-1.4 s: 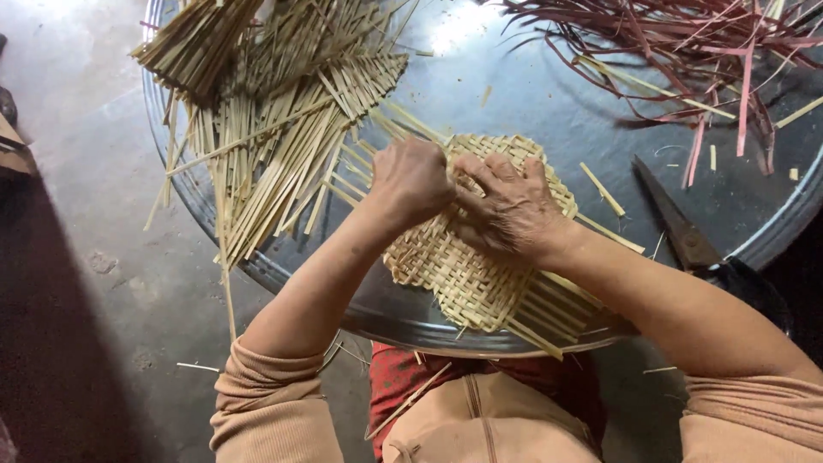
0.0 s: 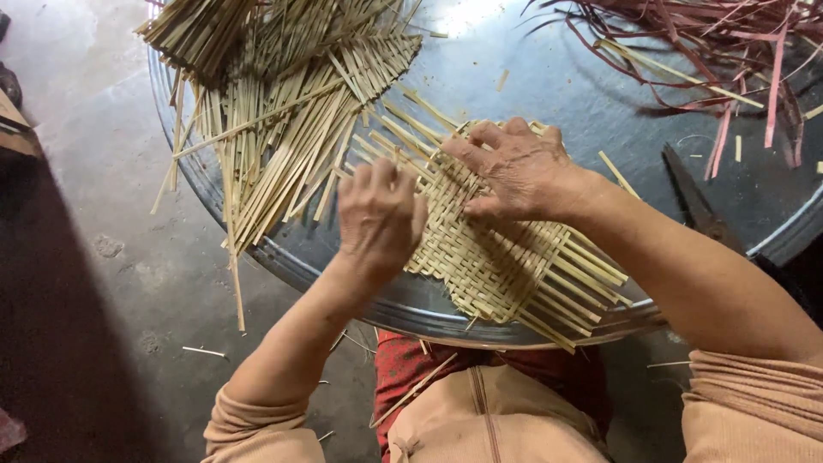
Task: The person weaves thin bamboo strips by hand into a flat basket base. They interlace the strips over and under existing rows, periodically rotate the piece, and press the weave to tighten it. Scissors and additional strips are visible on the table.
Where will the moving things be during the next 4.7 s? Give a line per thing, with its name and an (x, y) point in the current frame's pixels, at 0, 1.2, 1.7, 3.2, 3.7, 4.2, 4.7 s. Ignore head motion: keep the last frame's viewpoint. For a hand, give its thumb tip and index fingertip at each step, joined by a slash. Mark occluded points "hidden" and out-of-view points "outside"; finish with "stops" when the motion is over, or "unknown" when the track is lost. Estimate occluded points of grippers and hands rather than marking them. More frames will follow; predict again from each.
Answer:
left hand: (413, 193)/(403, 185) (443, 201)/(415, 190) (435, 209)/(427, 207) (406, 188)/(419, 178) (408, 190)/(418, 176) (374, 183)/(380, 158) (369, 182)/(361, 166)
right hand: (468, 208)/(448, 141) (466, 201)/(434, 167) (466, 200)/(443, 170) (497, 162)/(497, 125) (493, 162)/(496, 124) (502, 158)/(503, 122) (522, 155)/(524, 119)

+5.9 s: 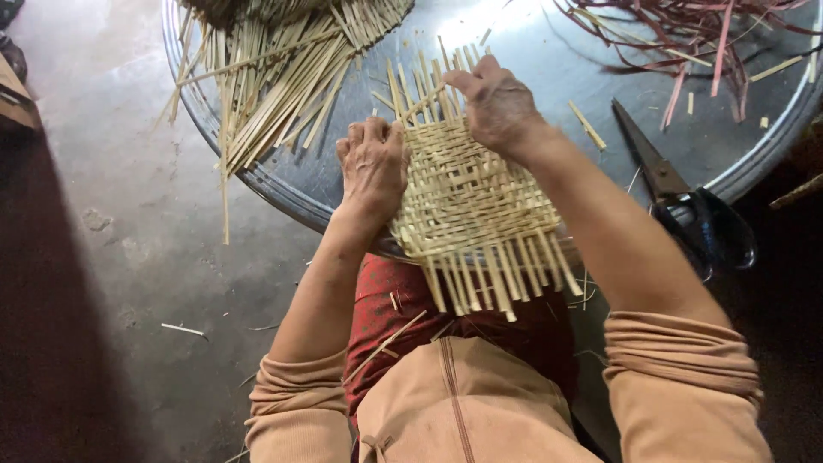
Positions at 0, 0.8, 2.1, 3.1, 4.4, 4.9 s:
woven bamboo basket base: (471, 188) (463, 178) (457, 178) (458, 183) (454, 191) (463, 194)
left hand: (406, 153)/(398, 139) (403, 111)/(411, 110) (401, 82)/(403, 82) (418, 100)/(421, 103) (401, 91)/(407, 92) (420, 111)/(425, 111)
right hand: (478, 105)/(446, 75) (469, 95)/(453, 83) (437, 41)/(417, 16) (457, 55)/(436, 42) (422, 80)/(422, 68) (426, 100)/(438, 109)

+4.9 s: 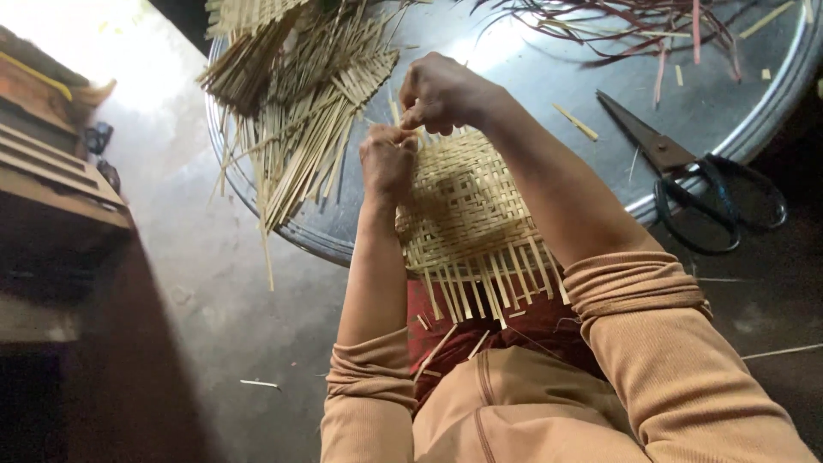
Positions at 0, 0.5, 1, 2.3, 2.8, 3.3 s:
left hand: (410, 139)/(416, 137) (421, 154)/(416, 147) (410, 145)/(411, 145) (415, 141)/(415, 142) (411, 131)/(421, 122) (421, 144)/(434, 132)
right hand: (404, 128)/(415, 133) (441, 131)/(432, 137) (449, 145)/(433, 142) (457, 136)/(442, 138) (452, 128)/(434, 128) (433, 129)/(425, 124)

